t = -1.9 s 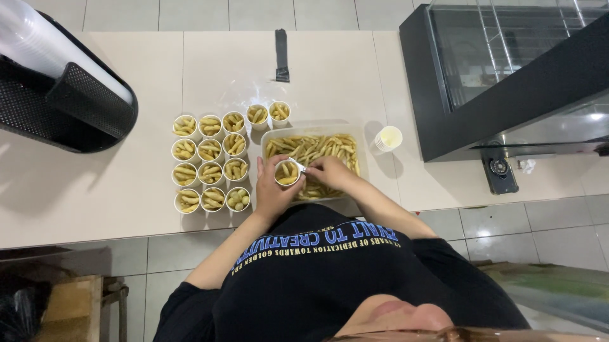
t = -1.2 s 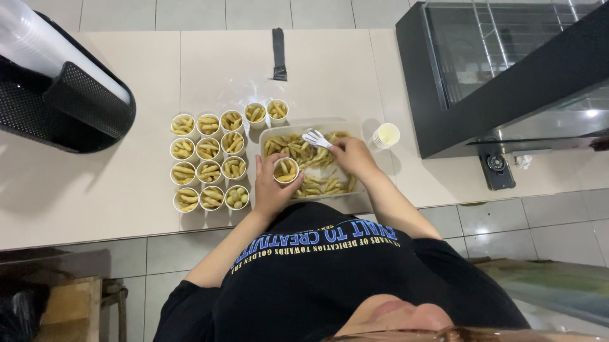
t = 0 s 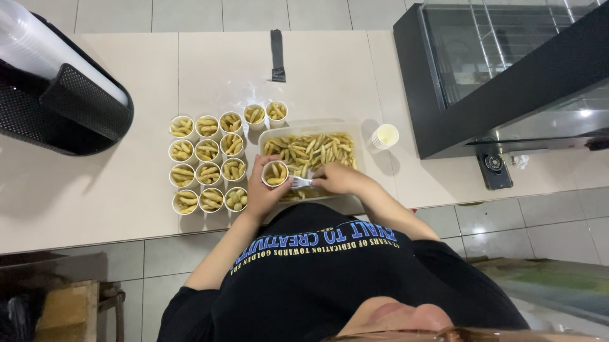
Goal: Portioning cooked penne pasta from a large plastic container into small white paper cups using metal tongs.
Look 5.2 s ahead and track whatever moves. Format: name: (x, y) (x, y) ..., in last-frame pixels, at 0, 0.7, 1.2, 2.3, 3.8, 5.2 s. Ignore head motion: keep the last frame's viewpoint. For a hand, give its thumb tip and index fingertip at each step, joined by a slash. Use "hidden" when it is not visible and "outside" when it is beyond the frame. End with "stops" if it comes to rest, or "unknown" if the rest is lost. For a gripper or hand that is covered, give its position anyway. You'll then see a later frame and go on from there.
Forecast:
metal tongs: (310, 182) (297, 169) (339, 145) (336, 148) (339, 144) (353, 167)
right hand: (314, 182)/(315, 179) (302, 173)/(298, 174) (339, 148)/(342, 148) (338, 150)/(343, 151) (350, 153)/(346, 148) (359, 169)/(365, 171)

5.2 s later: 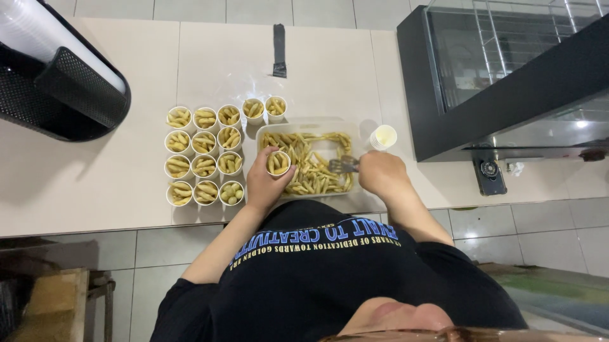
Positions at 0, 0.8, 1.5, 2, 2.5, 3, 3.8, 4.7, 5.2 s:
metal tongs: (354, 165) (302, 180) (315, 155) (346, 148) (303, 156) (352, 142) (345, 147) (336, 148) (309, 156)
right hand: (360, 167)/(365, 170) (301, 180)/(301, 183) (318, 153)/(316, 161) (348, 152)/(353, 154) (313, 174)/(303, 158) (361, 155)/(350, 144) (350, 152)/(347, 147) (342, 151)/(339, 146) (321, 162)/(315, 150)

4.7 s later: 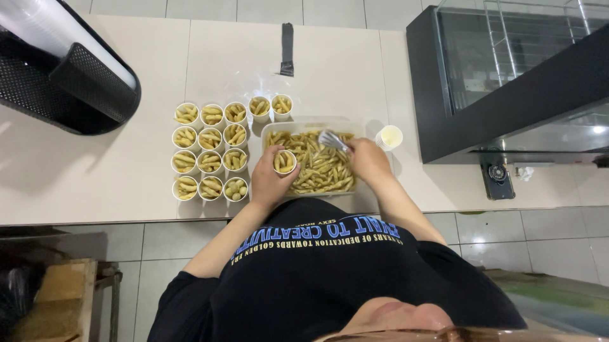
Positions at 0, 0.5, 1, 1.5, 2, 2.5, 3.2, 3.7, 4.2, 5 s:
white paper cup of penne: (285, 162) (284, 162) (283, 161) (282, 161) (280, 160) (281, 162) (282, 163) (300, 159) (316, 151) (320, 95)
metal tongs: (343, 146) (315, 154) (315, 158) (315, 157) (345, 155) (340, 159) (338, 161) (345, 165) stops
left hand: (298, 166)/(282, 148) (299, 167)/(281, 148) (299, 167)/(281, 147) (298, 167)/(274, 143) (297, 165)/(275, 144) (296, 166)/(279, 147) (297, 169)/(282, 148) (317, 173)/(306, 147) (305, 160)/(289, 125) (288, 131)/(283, 126)
right hand: (349, 150)/(346, 145) (327, 160)/(321, 148) (327, 166)/(319, 151) (328, 164)/(320, 153) (354, 161)/(349, 148) (355, 174)/(344, 160) (333, 172)/(332, 146) (303, 176)/(299, 145) (310, 171)/(309, 139) (312, 109)/(318, 85)

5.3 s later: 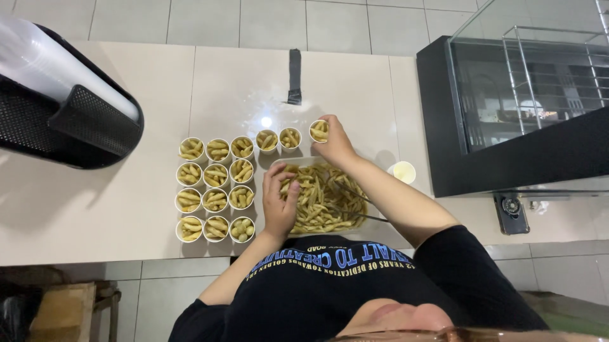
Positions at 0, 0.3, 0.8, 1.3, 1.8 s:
right hand: (314, 143)/(321, 120) (310, 143)/(318, 122) (309, 154)/(316, 128) stops

